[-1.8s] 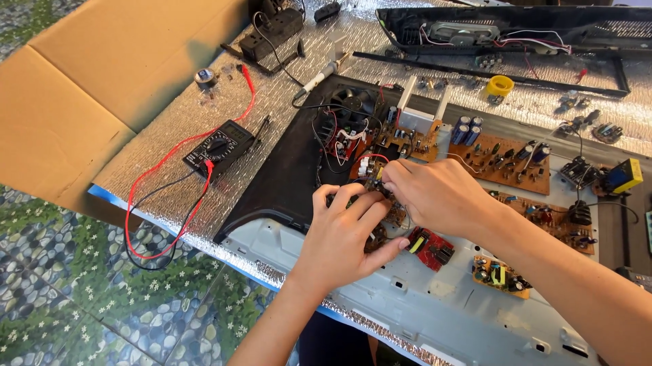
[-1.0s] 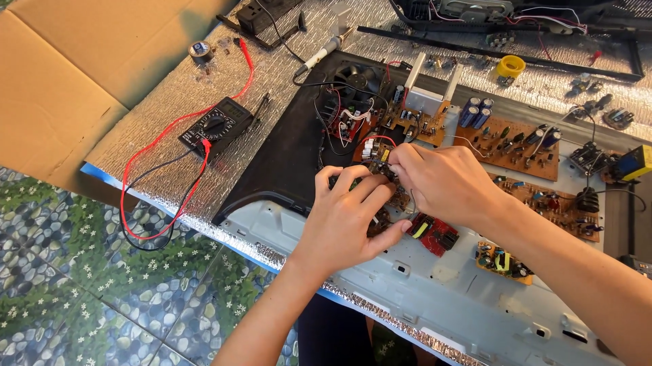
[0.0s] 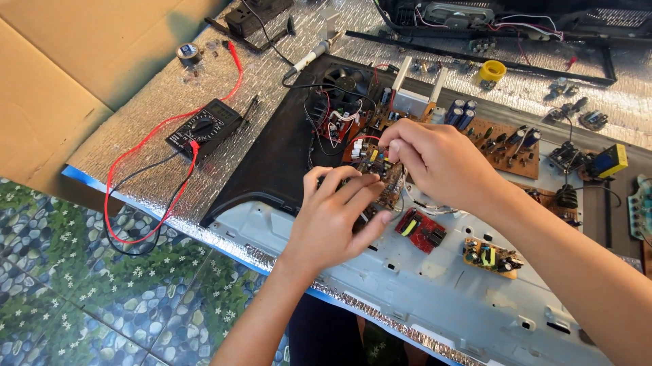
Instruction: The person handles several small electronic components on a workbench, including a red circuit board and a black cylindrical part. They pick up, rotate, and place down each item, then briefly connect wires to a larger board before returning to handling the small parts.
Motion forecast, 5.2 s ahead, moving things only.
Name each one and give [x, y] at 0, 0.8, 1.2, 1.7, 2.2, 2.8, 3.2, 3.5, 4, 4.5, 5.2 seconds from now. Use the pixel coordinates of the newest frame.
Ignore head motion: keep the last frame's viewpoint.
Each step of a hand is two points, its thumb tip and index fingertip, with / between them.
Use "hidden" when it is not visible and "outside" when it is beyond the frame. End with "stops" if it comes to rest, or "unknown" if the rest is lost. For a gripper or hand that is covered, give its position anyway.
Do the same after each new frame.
small green board with black cylindrical part and wire: hidden hidden hidden hidden hidden hidden [350, 293] [445, 330] outside outside outside
left hand: [391, 216]/[383, 192] [374, 169]/[367, 171] [387, 191]/[360, 182] [373, 189]/[355, 191] [372, 188]/[361, 199] [362, 197]/[350, 206] [374, 239]/[340, 256] [440, 268]/[393, 286] outside outside outside
right hand: [394, 142]/[386, 150] [392, 157]/[392, 156] [391, 155]/[390, 157] [389, 155]/[392, 153] [380, 160]/[394, 153] [382, 157]/[394, 153] [393, 155]/[409, 159] [450, 185]/[447, 193] outside/[596, 314] outside outside

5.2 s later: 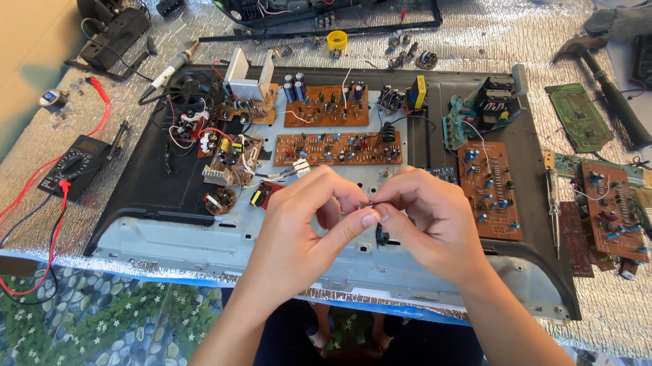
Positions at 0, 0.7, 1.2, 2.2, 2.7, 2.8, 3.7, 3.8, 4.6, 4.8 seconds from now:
small green board with black cylindrical part and wire: [381, 236] hidden hidden hidden [387, 223] [385, 218] [379, 211] [380, 212] [378, 198] [379, 200]
left hand: [375, 214]/[364, 214] [358, 205]/[360, 199] [359, 203]/[357, 205] [353, 203]/[350, 215] [343, 203]/[343, 207] [338, 207]/[338, 212] [348, 218]/[358, 239] [349, 217]/[359, 238] [336, 223]/[344, 249] [336, 225]/[346, 252]
right hand: [380, 208]/[377, 205] [373, 207]/[376, 203] [371, 207]/[373, 208] [382, 201]/[384, 206] [393, 198]/[395, 193] [392, 191]/[392, 186] [398, 178]/[389, 172] [394, 179]/[387, 176] [369, 169]/[359, 167] [385, 163]/[391, 121]

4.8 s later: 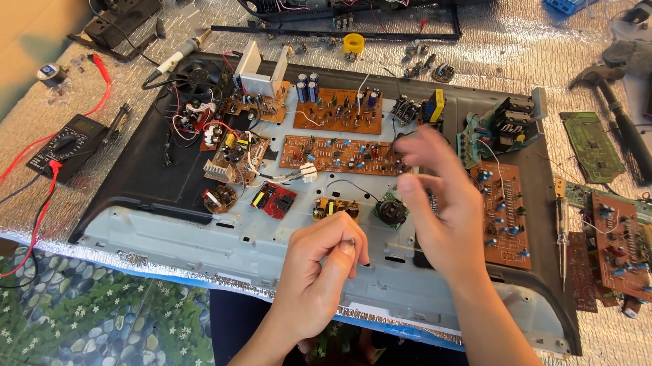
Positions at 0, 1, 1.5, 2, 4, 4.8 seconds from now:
left hand: [351, 240]/[358, 269] [373, 300]/[385, 285] [369, 298]/[383, 289] [406, 300]/[394, 291] unknown
right hand: [407, 177]/[416, 133] [396, 292]/[389, 296] [391, 291]/[379, 299] [384, 291]/[374, 290] [389, 343]/[389, 347] outside

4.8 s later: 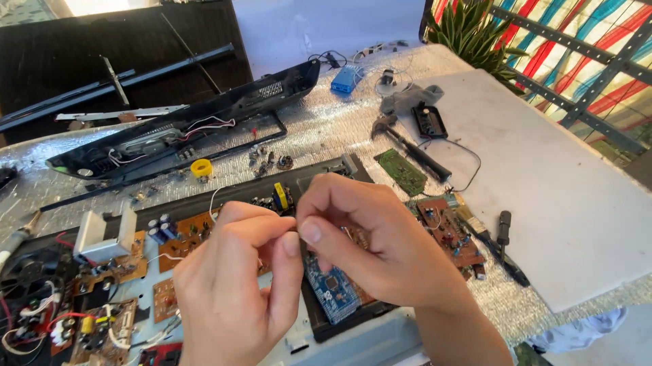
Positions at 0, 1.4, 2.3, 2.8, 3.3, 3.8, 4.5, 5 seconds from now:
left hand: [288, 235]/[285, 229] [205, 233]/[223, 234] [219, 247]/[218, 242] [210, 248]/[216, 244] [224, 248]/[216, 250] [224, 253]/[214, 257] [215, 262]/[207, 261] [206, 254]/[204, 249]
right hand: [305, 223]/[308, 240] [247, 226]/[243, 222] [241, 237]/[243, 245] [234, 236]/[240, 250] [246, 250]/[249, 251] [238, 251]/[247, 259] [226, 254]/[237, 265] [227, 245]/[229, 252]

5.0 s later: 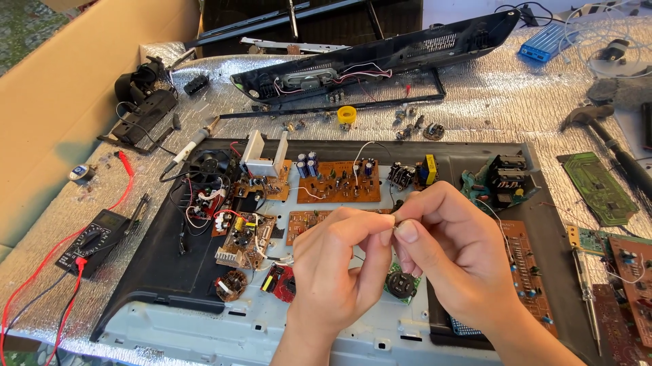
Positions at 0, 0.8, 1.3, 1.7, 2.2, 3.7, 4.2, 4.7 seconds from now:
left hand: [384, 227]/[386, 222] [394, 211]/[390, 205] [390, 213]/[386, 205] [385, 217]/[379, 214] [379, 219]/[384, 211] outside outside outside
right hand: [408, 226]/[402, 232] [409, 231]/[388, 216] [400, 251]/[378, 197] [383, 252]/[371, 204] [387, 251]/[374, 204] [420, 302]/[397, 249] [426, 332]/[408, 234] outside/[411, 312]

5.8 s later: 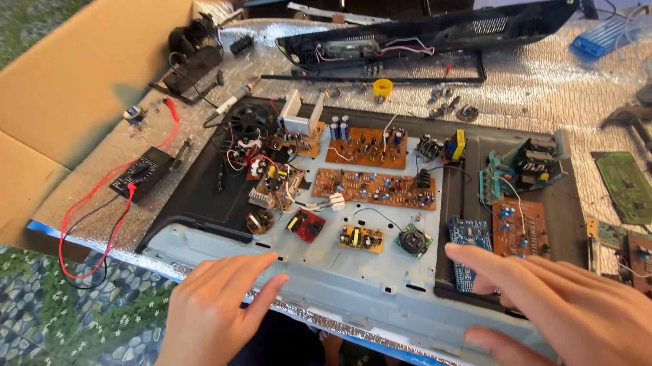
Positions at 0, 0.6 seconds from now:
left hand: [283, 279]/[273, 261] [352, 265]/[340, 220]
right hand: [474, 332]/[448, 241] [482, 269]/[462, 203]

